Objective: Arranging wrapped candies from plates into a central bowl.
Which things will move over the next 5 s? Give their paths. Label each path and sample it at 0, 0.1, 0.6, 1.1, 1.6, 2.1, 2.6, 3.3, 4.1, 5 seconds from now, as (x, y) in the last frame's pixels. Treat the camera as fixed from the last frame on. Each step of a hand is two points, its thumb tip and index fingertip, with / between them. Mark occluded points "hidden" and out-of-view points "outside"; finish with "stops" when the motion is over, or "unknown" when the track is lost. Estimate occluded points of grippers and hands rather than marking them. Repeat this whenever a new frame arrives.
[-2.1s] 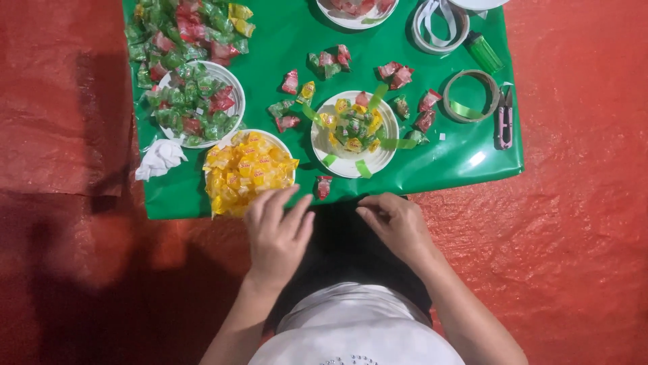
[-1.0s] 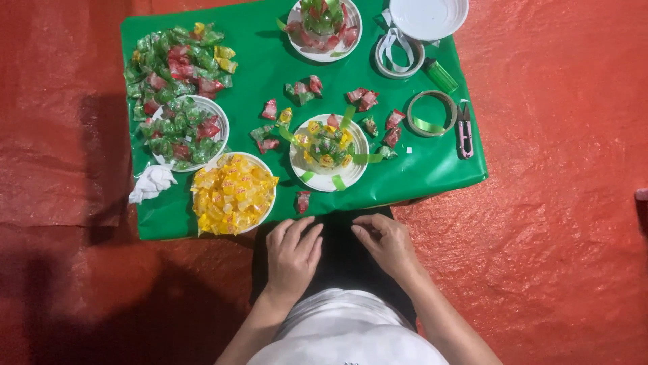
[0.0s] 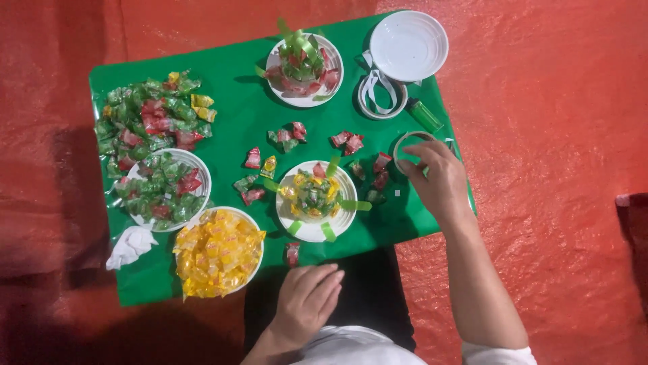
short green ribbon strip: (271, 186) (271, 186) (271, 186) (271, 186) (271, 186) (271, 186) (271, 186) (271, 186) (254, 188) (256, 194)
left hand: (338, 286)/(340, 272) (342, 287)/(345, 272) (348, 287)/(352, 275) (333, 277)/(337, 268) (292, 260)/(251, 221) (301, 250)/(260, 207) (306, 250)/(268, 209) (308, 246)/(263, 200) (304, 238)/(266, 193) (302, 236)/(269, 193)
right hand: (404, 166)/(407, 151) (406, 157)/(407, 141) (412, 184)/(413, 168) (375, 175)/(372, 162) (315, 174)/(306, 160) (309, 178)/(302, 161) (308, 186)/(298, 165) (312, 182)/(304, 164) (313, 183)/(301, 169) (309, 186)/(297, 168)

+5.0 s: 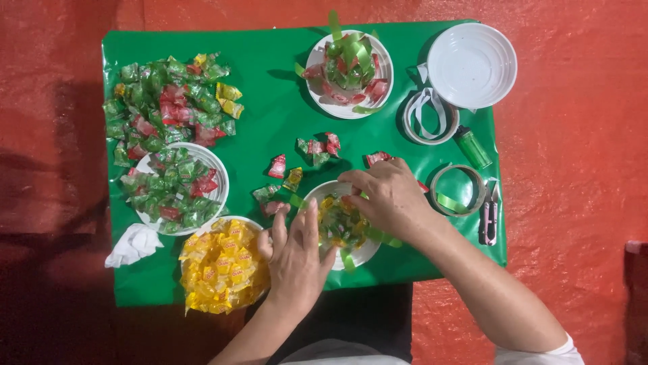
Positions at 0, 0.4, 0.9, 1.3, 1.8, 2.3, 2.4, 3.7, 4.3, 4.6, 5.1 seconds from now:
short green ribbon strip: (298, 202) (297, 206) hidden hidden hidden (302, 216) hidden hidden hidden hidden (311, 218)
left hand: (333, 246)/(311, 202) (332, 246)/(310, 201) (332, 244)/(308, 201) (334, 239)/(314, 201) (333, 240)/(321, 206) (339, 239)/(317, 205) (340, 238)/(318, 205) (340, 246)/(322, 205) (305, 218)/(311, 201) (314, 220)/(323, 204) (320, 223)/(323, 198)
right hand: (353, 198)/(344, 178) (353, 197)/(343, 180) (351, 196)/(344, 179) (361, 184)/(346, 173) (368, 187)/(350, 170) (376, 214)/(365, 191) (378, 232)/(374, 212) (359, 272)/(353, 264) (360, 270)/(356, 262) (358, 269)/(354, 260) (391, 242)/(394, 230)

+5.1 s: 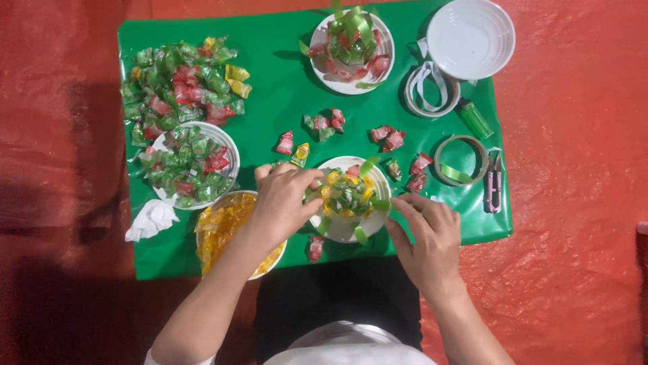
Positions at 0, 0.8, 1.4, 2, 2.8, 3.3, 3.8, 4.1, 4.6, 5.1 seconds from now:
short green ribbon strip: (312, 194) hidden hidden hidden hidden hidden hidden (315, 188) (322, 184) (326, 181)
left hand: (320, 202)/(323, 177) (322, 198)/(334, 175) (323, 198)/(335, 176) (326, 198)/(338, 177) (317, 203)/(335, 172) (316, 201)/(337, 168) (314, 203)/(334, 170) (303, 198)/(323, 164) (315, 192)/(315, 181) (312, 174)/(316, 178)
right hand: (388, 213)/(391, 200) (372, 179)/(366, 171) (368, 172)/(358, 165) (366, 175)/(355, 170) (370, 173)/(357, 166) (375, 168)/(365, 163) (409, 163)/(402, 159) (408, 178)/(407, 170) (404, 184)/(409, 178) (405, 184)/(414, 181)

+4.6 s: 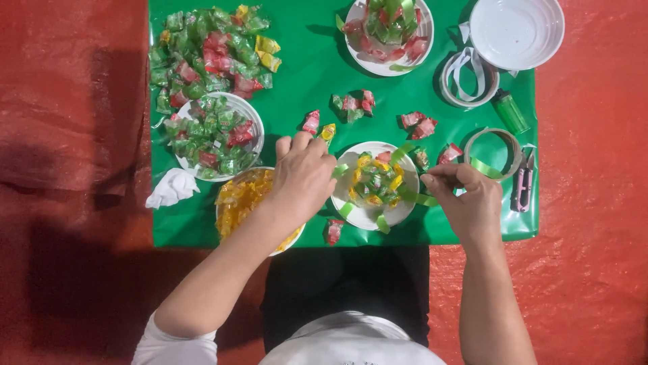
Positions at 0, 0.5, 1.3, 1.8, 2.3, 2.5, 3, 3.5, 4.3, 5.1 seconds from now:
left hand: (331, 179)/(331, 168) (330, 160)/(333, 165) (335, 165)/(335, 170) (336, 159)/(338, 162) (335, 165)/(339, 168) (333, 170)/(343, 164) (334, 169)/(337, 175) (332, 170)/(334, 168) (331, 174)/(341, 168) (329, 175)/(340, 162)
right hand: (424, 179)/(430, 173) (426, 179)/(435, 176) (438, 179)/(445, 174) (438, 180)/(446, 176) (438, 181)/(447, 175) (438, 182)/(446, 177) (438, 181)/(447, 176) (441, 181)/(449, 175) (443, 181)/(450, 176) (446, 179)/(453, 174)

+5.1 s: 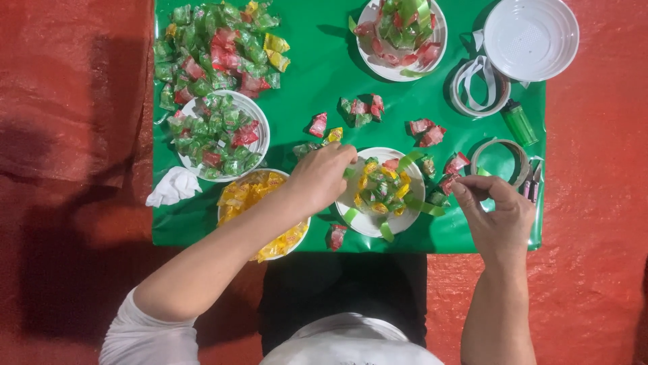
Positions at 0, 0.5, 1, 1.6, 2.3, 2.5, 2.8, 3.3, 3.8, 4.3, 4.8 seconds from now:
right hand: (457, 188)/(463, 182) (453, 187)/(463, 181) (456, 187)/(465, 183) (456, 188)/(464, 183) (456, 187)/(464, 182) (455, 186)/(464, 181) (455, 187)/(464, 182) (457, 188)/(464, 184) (456, 188)/(463, 185) (454, 187)/(462, 183) (440, 173)/(439, 170)

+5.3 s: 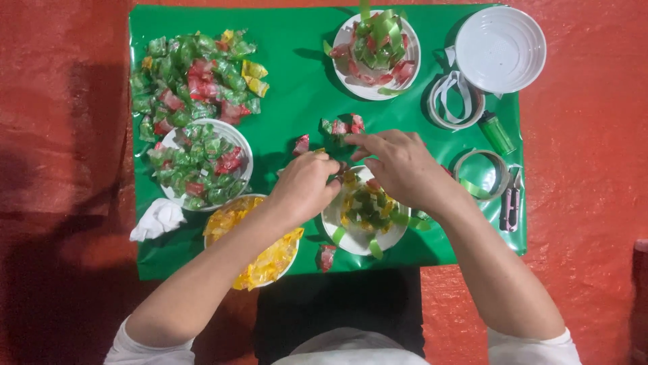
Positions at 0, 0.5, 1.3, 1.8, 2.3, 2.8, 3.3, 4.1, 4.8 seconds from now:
left hand: (338, 181)/(329, 184) (343, 183)/(334, 189) (341, 186)/(347, 175) (334, 182)/(347, 163) (330, 177)/(356, 149) (329, 175)/(355, 139) (318, 206)/(335, 170) (313, 212)/(329, 181) (338, 166)/(359, 138)
right hand: (373, 158)/(352, 138) (370, 167)/(342, 144) (368, 164)/(346, 141) (378, 161)/(356, 139) (460, 195)/(460, 160) (434, 231)/(428, 221) (388, 250)/(394, 251) stops

